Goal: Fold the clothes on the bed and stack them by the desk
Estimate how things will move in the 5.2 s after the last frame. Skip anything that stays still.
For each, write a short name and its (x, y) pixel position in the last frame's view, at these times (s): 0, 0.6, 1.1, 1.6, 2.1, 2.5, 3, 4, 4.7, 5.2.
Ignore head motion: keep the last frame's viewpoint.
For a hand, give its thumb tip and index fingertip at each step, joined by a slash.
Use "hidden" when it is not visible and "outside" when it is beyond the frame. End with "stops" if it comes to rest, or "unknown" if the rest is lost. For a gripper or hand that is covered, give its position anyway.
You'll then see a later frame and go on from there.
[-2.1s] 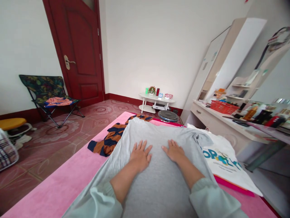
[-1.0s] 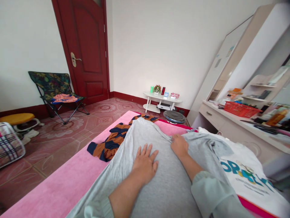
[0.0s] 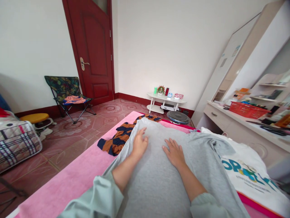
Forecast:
gray T-shirt: (161, 170) (155, 168) (155, 169) (161, 174) (169, 179) (158, 173) (157, 172) (161, 172) (159, 174) (161, 174)
left hand: (145, 137)/(146, 127) (132, 118)/(131, 118) (130, 120)/(128, 118) unknown
right hand: (164, 146)/(166, 140) (164, 146)/(166, 140) (164, 146)/(166, 140) (167, 147)/(166, 141) (168, 148)/(167, 141) (167, 146)/(167, 141) (166, 146)/(167, 141) (166, 146)/(167, 141) (179, 144)/(182, 135) (188, 141)/(185, 138)

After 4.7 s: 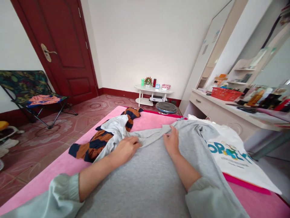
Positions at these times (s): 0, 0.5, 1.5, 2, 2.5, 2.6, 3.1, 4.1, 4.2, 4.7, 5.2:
gray T-shirt: (147, 173) (149, 173) (146, 209) (153, 162) (157, 166) (155, 170) (156, 169) (151, 168) (153, 169) (160, 172) (149, 169)
left hand: (137, 148)/(140, 148) (126, 143)/(128, 139) (75, 112)/(79, 112) (125, 115)/(128, 113) (146, 135)/(145, 128) (148, 138)/(146, 130) stops
right hand: (168, 134)/(170, 125) (176, 130)/(173, 127) (251, 170)/(236, 162) (189, 129)/(185, 125) (177, 135)/(172, 134) (173, 147)/(167, 147) (167, 132)/(168, 135) (148, 126)/(147, 123) (153, 130)/(152, 128) (200, 160)/(208, 157) (189, 181)/(187, 179)

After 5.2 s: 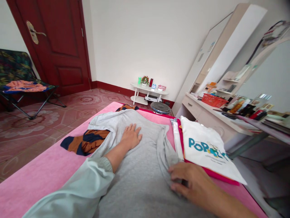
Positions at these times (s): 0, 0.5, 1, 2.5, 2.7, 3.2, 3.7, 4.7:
gray T-shirt: (143, 163) (143, 165) (142, 166) (152, 161) (151, 161) (151, 160) (150, 161) (143, 208)
right hand: (178, 174)/(176, 172) (178, 170)/(179, 169) (180, 175)/(179, 175) (214, 133)/(213, 129) (188, 126)/(185, 126) (168, 126)/(170, 124) (160, 129)/(163, 124) outside

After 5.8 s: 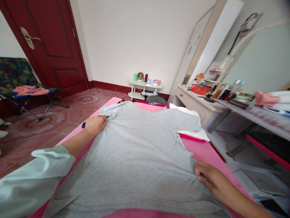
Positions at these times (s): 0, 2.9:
gray T-shirt: (140, 151) (143, 157)
left hand: (105, 120)/(104, 121) (83, 190)/(94, 177)

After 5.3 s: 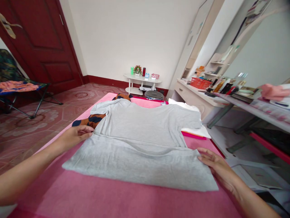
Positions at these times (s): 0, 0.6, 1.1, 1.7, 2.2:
left hand: (96, 130)/(93, 131) (136, 165)/(145, 154) (133, 180)/(142, 158) (134, 173)/(141, 153) (122, 139)/(125, 140)
right hand: (199, 155)/(196, 150) (155, 185)/(147, 161) (159, 186)/(153, 162) (169, 179)/(163, 158) (139, 140)/(136, 138)

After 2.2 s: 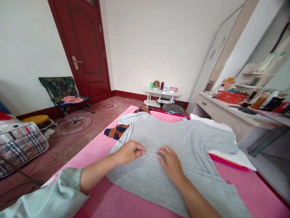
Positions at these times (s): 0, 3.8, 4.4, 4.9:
gray T-shirt: (165, 151) (165, 161) (165, 158) (168, 158)
left hand: (144, 151)/(146, 153) (110, 165)/(112, 155) (116, 158)/(119, 154) (151, 166)/(154, 153)
right hand: (160, 156)/(156, 153) outside (254, 217)/(246, 204) (203, 189)/(201, 181)

